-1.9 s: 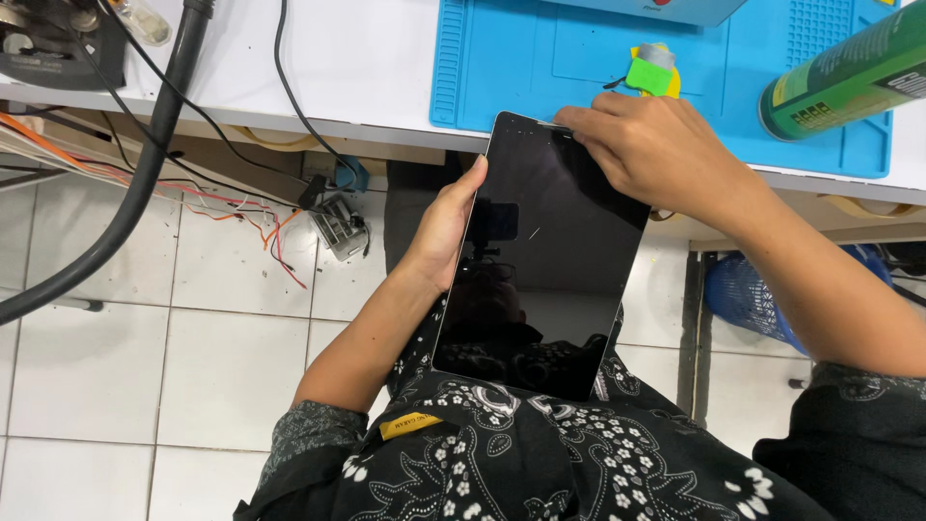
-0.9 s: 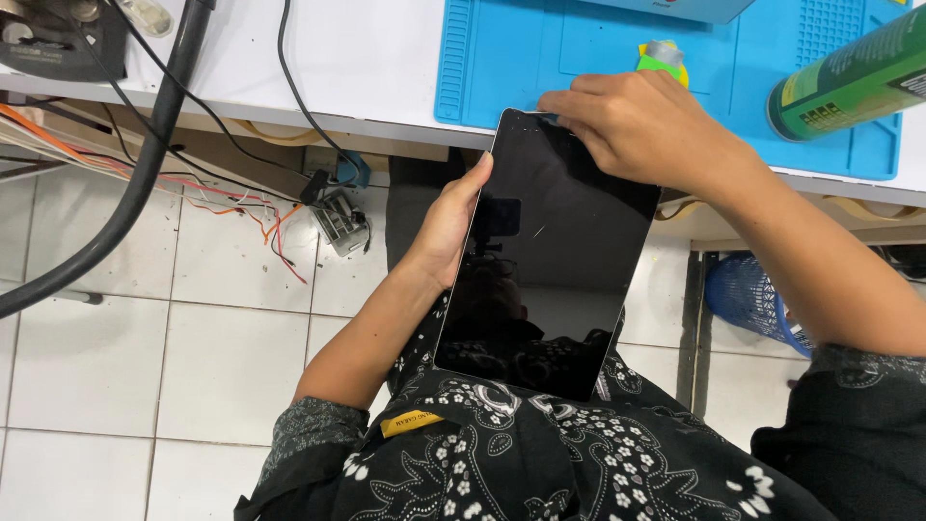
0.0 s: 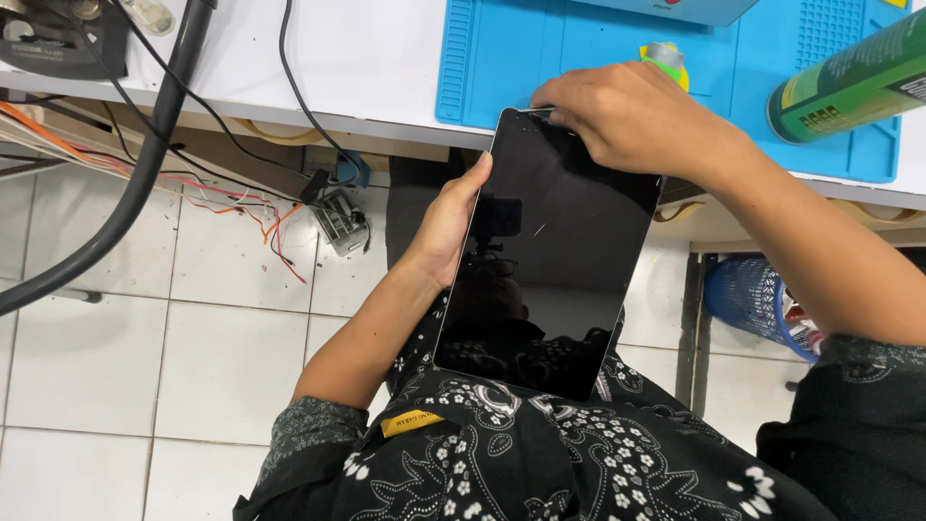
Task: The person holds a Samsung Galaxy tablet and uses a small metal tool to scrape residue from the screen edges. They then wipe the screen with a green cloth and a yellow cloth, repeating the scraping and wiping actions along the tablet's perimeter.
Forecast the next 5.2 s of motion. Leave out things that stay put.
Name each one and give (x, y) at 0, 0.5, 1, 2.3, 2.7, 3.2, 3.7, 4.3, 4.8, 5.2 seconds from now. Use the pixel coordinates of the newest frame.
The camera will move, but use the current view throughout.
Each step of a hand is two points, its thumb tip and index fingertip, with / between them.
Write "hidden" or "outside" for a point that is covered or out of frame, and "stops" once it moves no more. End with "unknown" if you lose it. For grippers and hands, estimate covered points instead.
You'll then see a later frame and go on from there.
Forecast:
metal tweezers: (548, 111) (542, 106) (542, 106) (541, 102) (542, 100) (545, 97) (562, 94) (548, 95) (537, 96) (523, 110)
left hand: (490, 154)/(520, 166) (488, 154)/(522, 161) (488, 153)/(519, 160) (486, 150)/(500, 162) (489, 149)/(509, 155) (485, 152)/(497, 166) (485, 152)/(497, 166) (486, 153)/(503, 161) (485, 154)/(499, 166) (488, 152)/(509, 165)
right hand: (560, 111)/(542, 110) (557, 108)/(534, 106) (548, 111)/(533, 107) (548, 106)/(533, 106) (549, 103)/(537, 105) (555, 99)/(538, 102) (571, 99)/(553, 96) (542, 105)/(527, 100) (528, 106)/(532, 104) (551, 113)/(539, 101)

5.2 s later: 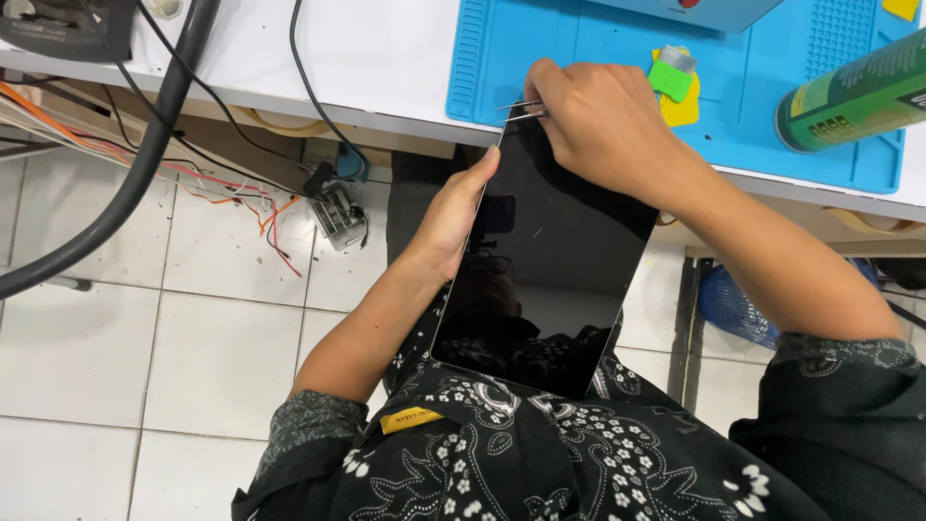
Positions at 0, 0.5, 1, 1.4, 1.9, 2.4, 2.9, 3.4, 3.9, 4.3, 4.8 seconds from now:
metal tweezers: (532, 109) (545, 92) (562, 80) (562, 85) (562, 77) (582, 59) (563, 97) (555, 87) (561, 76) (560, 70) (572, 46)
right hand: (561, 112)/(549, 101) (540, 101)/(547, 96) (546, 91)/(557, 104) (548, 97)/(550, 103) (547, 87)/(552, 95) (558, 78)/(543, 89) (543, 113)/(533, 99) (545, 102)/(543, 101) (548, 98)/(548, 101) (549, 96)/(552, 102) (558, 90)/(550, 96)

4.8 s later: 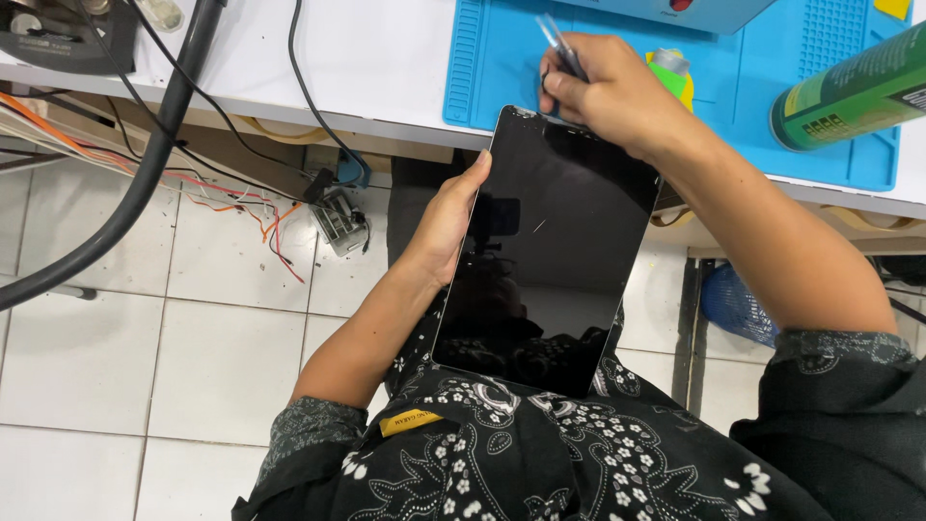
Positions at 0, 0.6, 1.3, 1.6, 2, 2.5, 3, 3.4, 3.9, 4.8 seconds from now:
metal tweezers: (564, 52) (582, 46) (611, 73) (564, 122) (564, 121) (564, 118) (567, 118) (568, 119) (567, 119) (567, 111)
right hand: (551, 94)/(543, 101) (578, 74)/(584, 80) (602, 79)/(594, 56) (588, 121)/(561, 118) (597, 119)/(558, 120) (586, 112)/(560, 115) (586, 115)/(557, 115) (591, 114)/(559, 117) (597, 109)/(563, 120) (576, 109)/(555, 117)

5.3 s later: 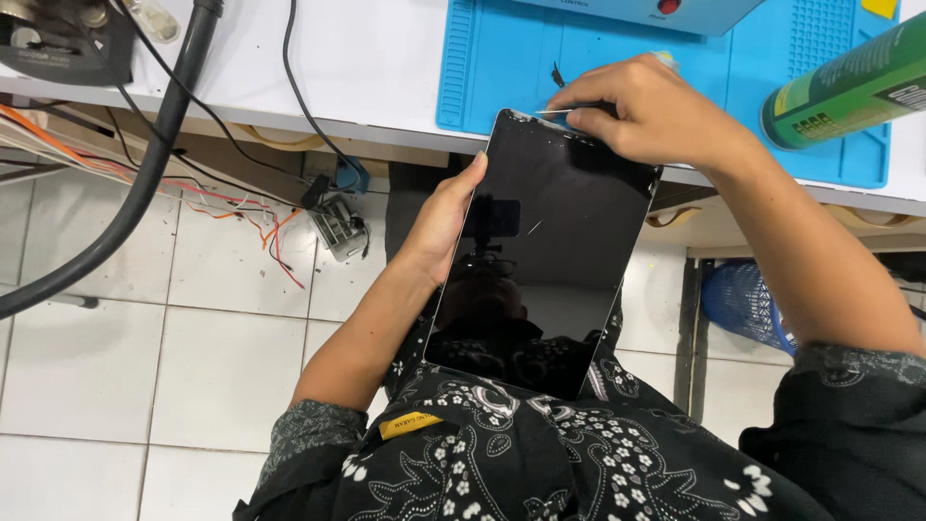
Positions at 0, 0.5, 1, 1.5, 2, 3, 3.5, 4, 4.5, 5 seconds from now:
metal tweezers: (564, 111) (542, 121) (531, 125) (521, 130) (531, 114) (536, 102) (606, 55) (597, 62) (605, 60) (536, 113)
right hand: (570, 117)/(547, 119) (562, 132)/(533, 120) (556, 127)/(550, 126) (564, 126)/(564, 126) (556, 117)/(551, 105) (556, 119)/(550, 105) (586, 70)/(607, 71) (600, 68)/(592, 63) (586, 78)/(623, 67) (548, 113)/(543, 119)

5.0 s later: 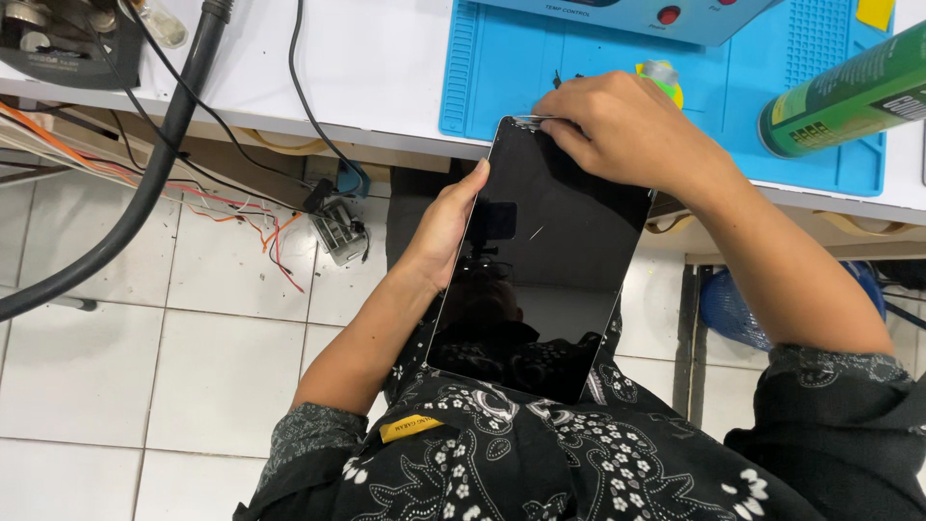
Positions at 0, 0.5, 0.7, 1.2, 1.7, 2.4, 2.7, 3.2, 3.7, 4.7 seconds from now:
metal tweezers: (538, 120) (529, 115) (528, 116) (528, 113) (531, 110) (536, 107) (537, 107) (536, 106) (536, 115) (565, 89)
left hand: (488, 165)/(514, 169) (487, 162)/(515, 171) (488, 163)/(511, 172) (486, 160)/(504, 173) (487, 161)/(509, 175) (486, 160)/(497, 174) stops
right hand: (550, 121)/(545, 126) (541, 118)/(543, 126) (540, 120)/(558, 131) (538, 118)/(545, 121) (536, 117)/(539, 120) (539, 113)/(539, 119) (538, 113)/(538, 119) (539, 110)/(536, 118) (546, 117)/(542, 124) (553, 102)/(555, 105)

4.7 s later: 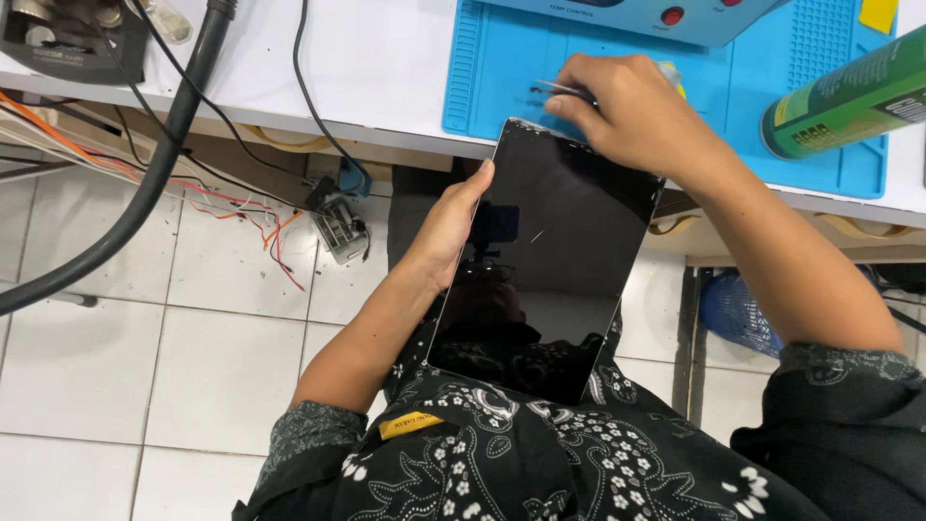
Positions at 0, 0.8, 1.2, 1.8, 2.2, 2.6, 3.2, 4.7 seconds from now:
metal tweezers: (567, 90) (615, 78) (614, 78) (610, 74) (546, 110) (528, 115) (523, 113) (617, 72)
small black adhesive scrap: (535, 90) (591, 75) (587, 85) (583, 100) stops
left hand: (487, 165)/(495, 179) (490, 163)/(489, 179) (491, 165)/(490, 178) (490, 160)/(502, 173) (489, 161)/(504, 174) (490, 160)/(504, 176) (491, 159)/(521, 174) (487, 159)/(492, 172)
right hand: (556, 103)/(557, 106) (606, 78)/(598, 78) (585, 95)/(620, 91) (598, 83)/(635, 91) (550, 113)/(542, 114) (540, 117)/(545, 126) (532, 115)/(532, 117) (600, 74)/(645, 91)

